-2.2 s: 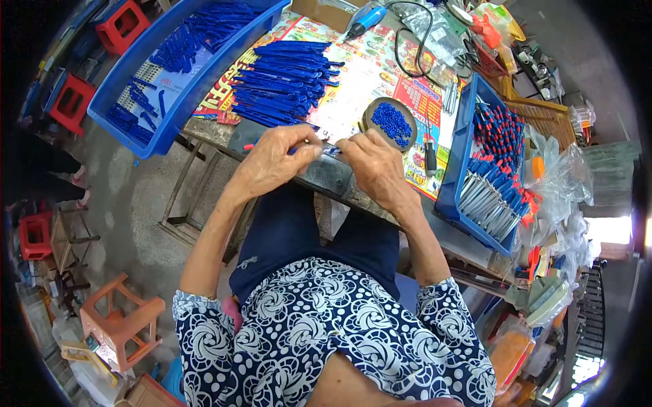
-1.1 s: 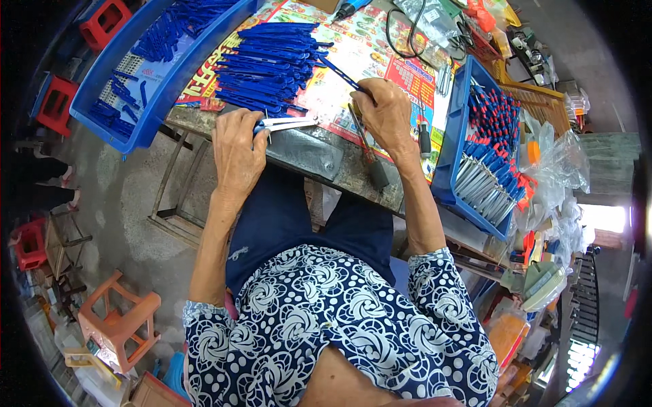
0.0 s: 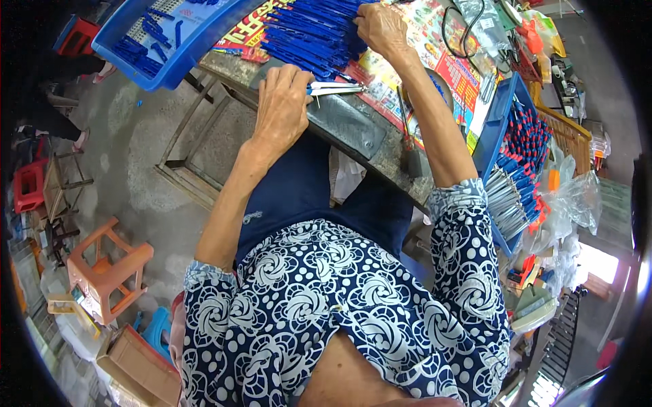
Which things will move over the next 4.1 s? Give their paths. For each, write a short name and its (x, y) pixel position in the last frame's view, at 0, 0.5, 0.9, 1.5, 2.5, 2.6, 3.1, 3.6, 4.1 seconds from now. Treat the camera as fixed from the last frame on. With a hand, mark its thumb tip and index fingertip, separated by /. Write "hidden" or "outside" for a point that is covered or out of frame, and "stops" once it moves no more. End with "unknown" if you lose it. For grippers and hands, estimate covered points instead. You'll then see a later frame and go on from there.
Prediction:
metal drawing compass with blue head and red tip: (321, 89) (321, 91) (327, 97) (336, 101) (357, 126) (357, 126) (352, 133) (351, 136) (341, 133)
left hand: (307, 97)/(312, 82) (306, 99)/(312, 83) (307, 106)/(317, 85) (314, 107)/(326, 84) (337, 120)/(336, 98) (339, 121)/(339, 101) (350, 135)/(351, 120) (351, 138)/(358, 123) (344, 124)/(347, 114)
right hand: (359, 16)/(364, 18) (544, 49)/(533, 23) (584, 190)/(588, 172) (532, 144)/(543, 123) (360, 142)/(353, 146) (360, 142)/(352, 146) (355, 150)/(344, 155) (358, 150)/(345, 160) (354, 158)/(341, 163)

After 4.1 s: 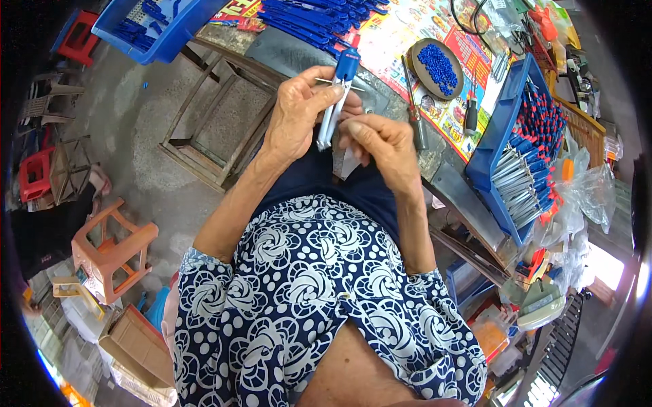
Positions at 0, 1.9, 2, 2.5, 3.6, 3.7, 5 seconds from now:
metal drawing compass with blue head and red tip: (338, 97) (360, 104) (360, 104) (362, 112) (365, 118) (365, 118) (334, 111)
left hand: (341, 86)/(346, 77) (350, 84)/(371, 90) (350, 84)/(372, 90) (371, 102)/(376, 88) (376, 109)/(377, 89) (375, 108)/(377, 89) (347, 95)/(343, 95)
right hand: (352, 122)/(340, 128) (380, 63)/(374, 63) (381, 62)/(374, 63) (388, 65)/(376, 71) (391, 70)/(369, 69) (390, 70)/(369, 68) (419, 123)/(429, 111)

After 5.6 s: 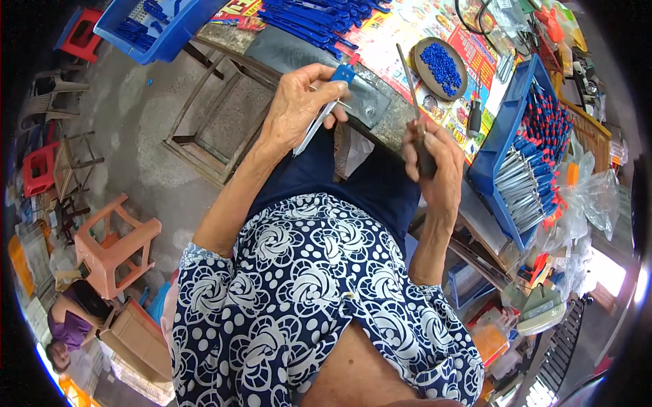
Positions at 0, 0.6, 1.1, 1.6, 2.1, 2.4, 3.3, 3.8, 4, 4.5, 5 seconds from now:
metal drawing compass with blue head and red tip: (326, 104) (299, 95) (289, 83) (287, 101) (275, 122) (277, 135) (264, 133) (303, 142) (311, 148) stops
long screwdriver with dark brown handle: (418, 117) (366, 137) (358, 136) (344, 147) (317, 159) (312, 161) (311, 159) (343, 171) (345, 174) (353, 177) (347, 179)
left hand: (344, 84)/(343, 81) (316, 78)/(315, 78) (304, 84)/(303, 77) (288, 112)/(278, 105) (280, 131)/(270, 126) (276, 140)/(269, 131) (266, 143)/(257, 136) (303, 150)/(298, 137) (307, 157)/(307, 147) stops
right hand: (430, 135)/(415, 124) (377, 150)/(364, 145) (374, 146)/(350, 145) (357, 156)/(340, 137) (324, 167)/(313, 151) (326, 174)/(310, 155) (317, 160)/(309, 147) (350, 180)/(342, 172) (356, 190)/(349, 171) (365, 178)/(354, 176) (350, 189)/(346, 179)

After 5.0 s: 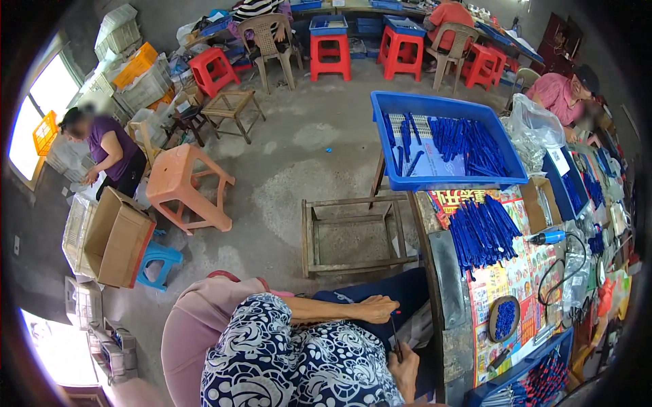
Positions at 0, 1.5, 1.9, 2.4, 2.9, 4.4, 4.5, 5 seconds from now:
long screwdriver with dark brown handle: (397, 346) (406, 340) (398, 344) (410, 343) (406, 343) (408, 336) stops
right hand: (394, 353)/(397, 345) (415, 346)/(413, 341) (398, 354)/(399, 347) (415, 349)/(421, 344) (404, 357)/(408, 347) (405, 350)/(418, 342) (409, 350)/(420, 344) (403, 352)/(405, 340)

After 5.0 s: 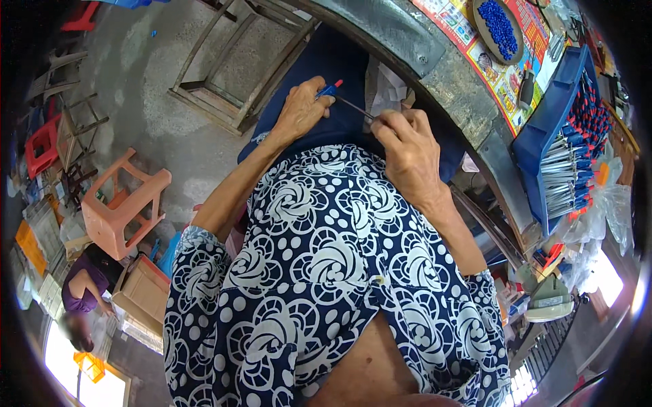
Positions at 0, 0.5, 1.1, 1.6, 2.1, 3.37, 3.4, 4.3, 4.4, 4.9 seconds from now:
metal drawing compass with blue head and red tip: (324, 93) (324, 93) (322, 92) (322, 87) (334, 92) (325, 88) (326, 81) (314, 64) stops
long screwdriver with dark brown handle: (373, 118) (376, 116) (374, 119) (451, 125) (480, 73) (471, 71) stops
short screwdriver with black and white handle: (528, 81) (528, 81) (528, 81) (528, 81) (528, 81) (463, 96) (442, 99) (378, 115) (380, 115) (375, 117)
left hand: (330, 98)/(324, 99) (328, 100)/(325, 102) (327, 101)/(324, 102) (324, 92)/(324, 93) (350, 75)/(351, 76) (341, 74)/(342, 72) (341, 74)/(341, 71) (325, 69)/(323, 61) stops
right hand: (390, 140)/(378, 126) (391, 128)/(395, 119) (387, 144)/(378, 129) (458, 146)/(471, 125) (503, 92)/(509, 82) (462, 110)/(460, 83) (443, 114)/(440, 86) (383, 128)/(376, 105) (385, 128)/(377, 105) (385, 128)/(371, 110)

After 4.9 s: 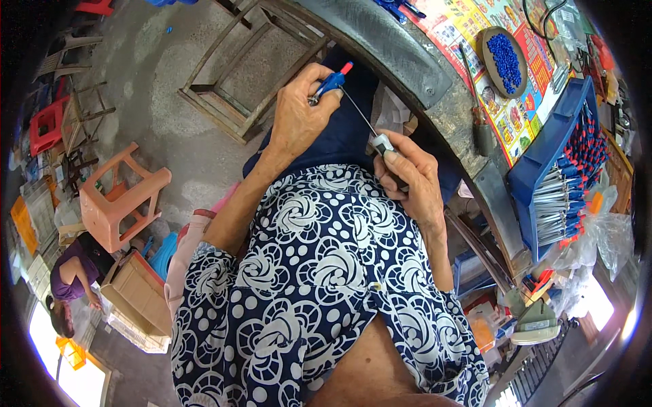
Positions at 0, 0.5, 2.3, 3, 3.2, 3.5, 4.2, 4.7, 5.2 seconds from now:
metal drawing compass with blue head and red tip: (328, 86) (326, 90) (326, 99) (334, 100) (334, 101) (336, 100) (340, 100) (347, 102) (333, 92)
short screwdriver with black and white handle: (381, 143) (374, 127) (384, 133) (396, 112) (379, 107) (375, 108) (375, 104) (379, 108) (404, 110)
left hand: (336, 94)/(335, 86) (332, 92)/(330, 85) (335, 104)/(333, 102) (339, 111)/(342, 100) (340, 111)/(343, 100) (343, 110)/(342, 100) (342, 110)/(338, 97) (343, 111)/(341, 96) (340, 98)/(342, 88)
right hand: (389, 155)/(377, 136) (384, 158)/(381, 129) (406, 156)/(400, 122) (368, 117)/(368, 113) (355, 109)/(357, 100) (352, 107)/(355, 102) (356, 102)/(360, 99) (360, 106)/(361, 106) (377, 109)/(375, 111)

